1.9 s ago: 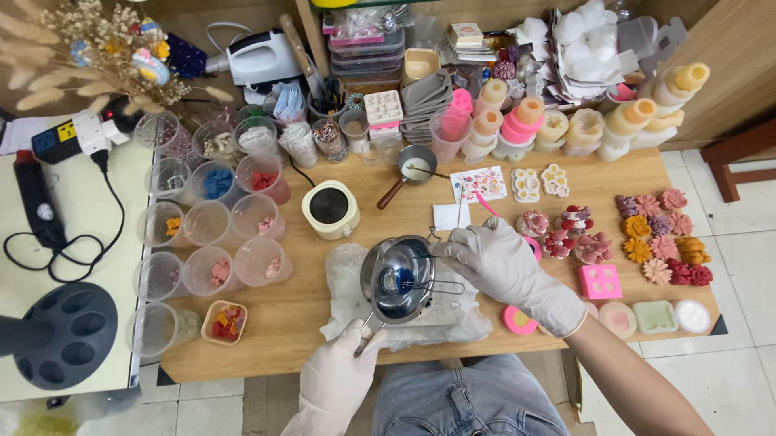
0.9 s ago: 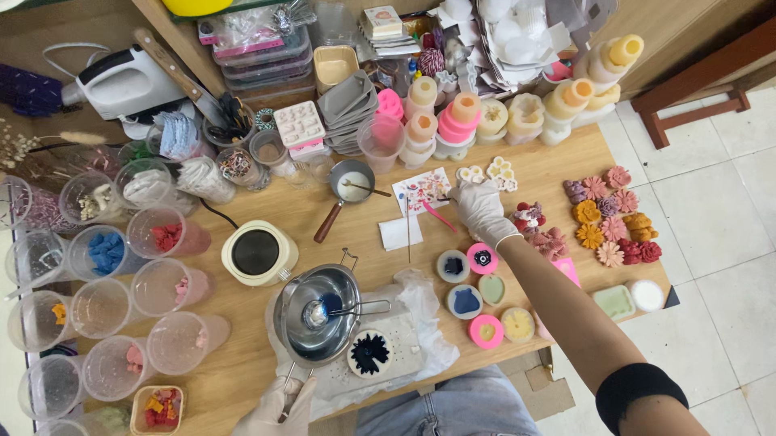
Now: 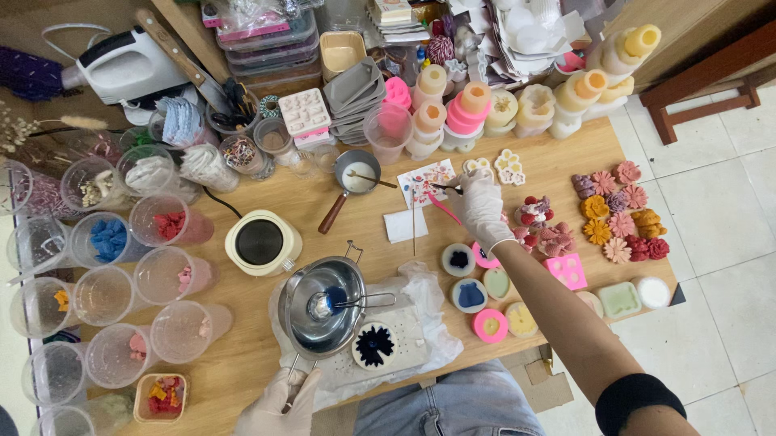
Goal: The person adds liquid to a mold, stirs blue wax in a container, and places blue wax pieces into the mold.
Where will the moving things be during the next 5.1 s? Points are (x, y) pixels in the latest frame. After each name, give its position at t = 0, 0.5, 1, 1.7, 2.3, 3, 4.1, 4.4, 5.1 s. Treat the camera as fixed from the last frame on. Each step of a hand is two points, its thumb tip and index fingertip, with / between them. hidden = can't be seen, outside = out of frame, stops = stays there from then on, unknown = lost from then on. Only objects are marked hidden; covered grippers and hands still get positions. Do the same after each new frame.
steel melting pot with wire handle: (324, 305) (331, 300) (351, 305) (335, 335) (329, 345) (325, 352) (311, 346) (309, 347) (314, 343)
small metal spoon: (346, 304) (346, 304) (366, 296) (340, 318) (345, 300) (371, 303) (390, 294) (385, 298) (359, 276)
black tweezers: (447, 187) (430, 189) (438, 208) stops
left hand: (317, 381)/(308, 380) (323, 376)/(308, 376) (340, 389)/(325, 394) (325, 423)/(308, 429) (324, 431)/outside (320, 432)/outside (309, 425)/(292, 422) stops
right hand: (449, 192)/(454, 185) (424, 197)/(430, 181) (385, 318)/(382, 292) (365, 356)/(334, 355) (357, 346)/(341, 339) (380, 330)/(372, 324) (395, 342)/(395, 340) (394, 358)/(379, 362) (374, 315)/(367, 306)

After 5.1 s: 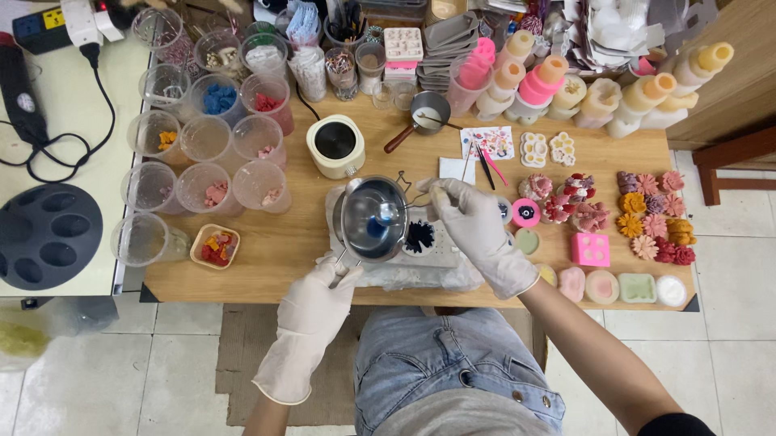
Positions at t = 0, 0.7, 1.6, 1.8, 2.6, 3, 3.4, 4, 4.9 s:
steel melting pot with wire handle: (371, 219) (340, 166) (331, 141) (328, 135) stops
small metal spoon: (400, 211) (330, 139) stops
thin pink spatula: (495, 167) (495, 167) (495, 167) (495, 167) (495, 167) (495, 167) (495, 167) (490, 169) (459, 209)
left hand: (357, 272)/(342, 275) (346, 214)/(344, 228) (345, 197)/(321, 194) (341, 193)/(312, 178) (337, 299)/(330, 295) (336, 306)/(333, 298) (345, 297)/(340, 293) (375, 288)/(370, 277) (399, 281)/(375, 234)
right hand: (437, 193)/(429, 190) (524, 202)/(518, 183) (502, 170)/(504, 168) (505, 175)/(505, 176) (348, 180)/(348, 187) (346, 178)/(355, 184) (454, 187)/(447, 183) (503, 181)/(500, 178) (470, 211)/(467, 203)

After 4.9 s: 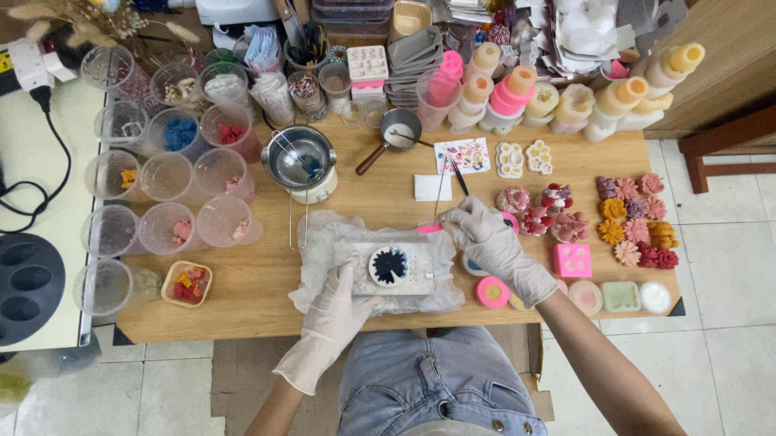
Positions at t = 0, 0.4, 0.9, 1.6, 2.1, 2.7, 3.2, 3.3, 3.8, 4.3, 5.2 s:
thin pink spatula: (436, 228) (397, 239) (402, 234) (405, 234) (404, 245) (404, 251) (417, 248) (419, 243) (436, 238) (445, 221) (318, 181)
left hand: (380, 304)/(354, 256) (373, 302)/(355, 254) (376, 299)/(356, 251) (375, 298)/(357, 250) (375, 298)/(358, 251) (374, 298)/(358, 251) (376, 299)/(360, 251) (376, 298)/(358, 252) (376, 302)/(361, 248) (363, 304)/(342, 259) (314, 243)/(291, 229)
right hand: (447, 230)/(444, 222) (416, 242)/(401, 232) (412, 245)/(401, 237) (419, 243)/(403, 237) (422, 248)/(411, 241) (420, 252)/(416, 244) (425, 252)/(419, 244) (429, 249)/(422, 243) (442, 243)/(436, 240) (452, 229)/(441, 226) (340, 193)/(320, 174)

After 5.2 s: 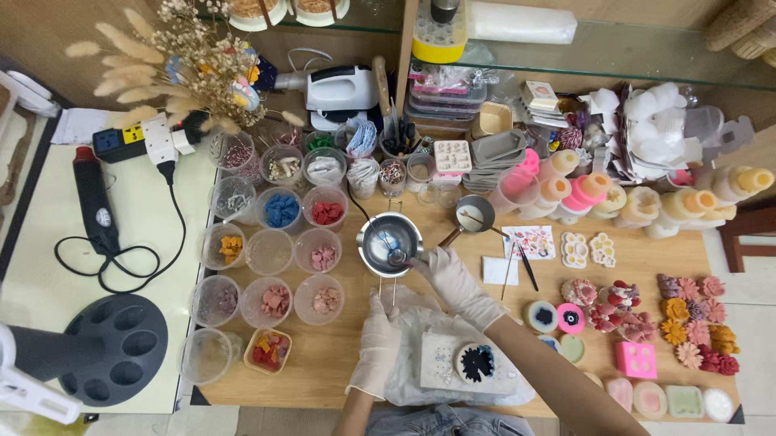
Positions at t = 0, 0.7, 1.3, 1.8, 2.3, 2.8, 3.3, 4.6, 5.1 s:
thin pink spatula: (415, 263) (490, 257) stops
left hand: (395, 311)/(372, 293) (375, 295)/(370, 287) (326, 200)/(320, 206) (401, 233)/(398, 234) (400, 227)/(400, 223) (317, 200)/(315, 202) (312, 202)/(314, 200) (364, 210)/(362, 200) (395, 231)/(395, 235)
right hand: (430, 271)/(414, 253) (498, 268)/(507, 250) (492, 251)/(497, 231) (505, 270)/(512, 250) (502, 271)/(506, 250) (509, 267)/(512, 247) (513, 274)/(513, 258) (517, 276)/(519, 263) (525, 286)/(526, 273)

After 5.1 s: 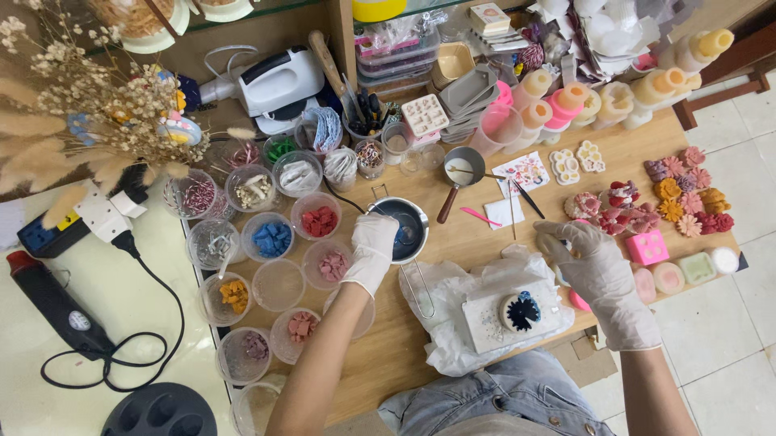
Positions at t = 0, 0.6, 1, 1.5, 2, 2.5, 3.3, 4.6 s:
left hand: (376, 223)/(377, 226) (252, 222)/(250, 211) (256, 225)/(259, 227) (259, 212)/(256, 227) (378, 227)/(379, 229) (261, 223)/(261, 229) (264, 214)/(258, 221) (359, 353)/(334, 360)
right hand: (545, 244)/(540, 229) (555, 235)/(549, 220) (542, 233)/(537, 218) (546, 232)/(540, 217) (531, 240)/(524, 224) (540, 239)/(534, 226) (533, 244)/(529, 228) (542, 245)/(536, 231)

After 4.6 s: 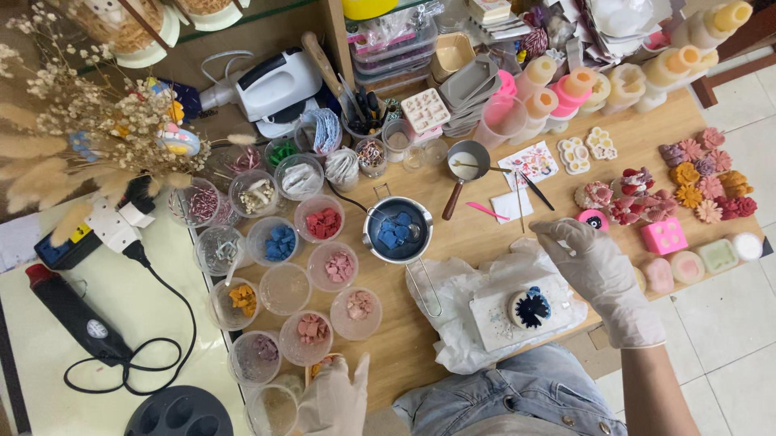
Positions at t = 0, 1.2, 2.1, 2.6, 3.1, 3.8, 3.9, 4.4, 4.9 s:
small metal spoon: (396, 223) (386, 215) (397, 231) (398, 225) (405, 214) (405, 217) (405, 217) (411, 219) (401, 245)
blue wax pieces: hidden hidden hidden hidden hidden (275, 237) (296, 231) hidden hidden
left hand: (364, 357)/(340, 364) (396, 358)/(368, 376) (394, 355)/(364, 372) (337, 318)/(330, 333) (286, 242)/(280, 240) (296, 237)/(280, 230) (317, 233)/(307, 223) (377, 240)/(377, 234) (269, 245)/(262, 239)
right hand: (544, 243)/(538, 229) (381, 217)/(373, 204) (395, 226)/(399, 215) (403, 227)/(403, 217) (417, 225)/(418, 215) (415, 220)/(424, 212) (415, 219)/(423, 211) (420, 218)/(427, 210) (403, 236)/(409, 226)

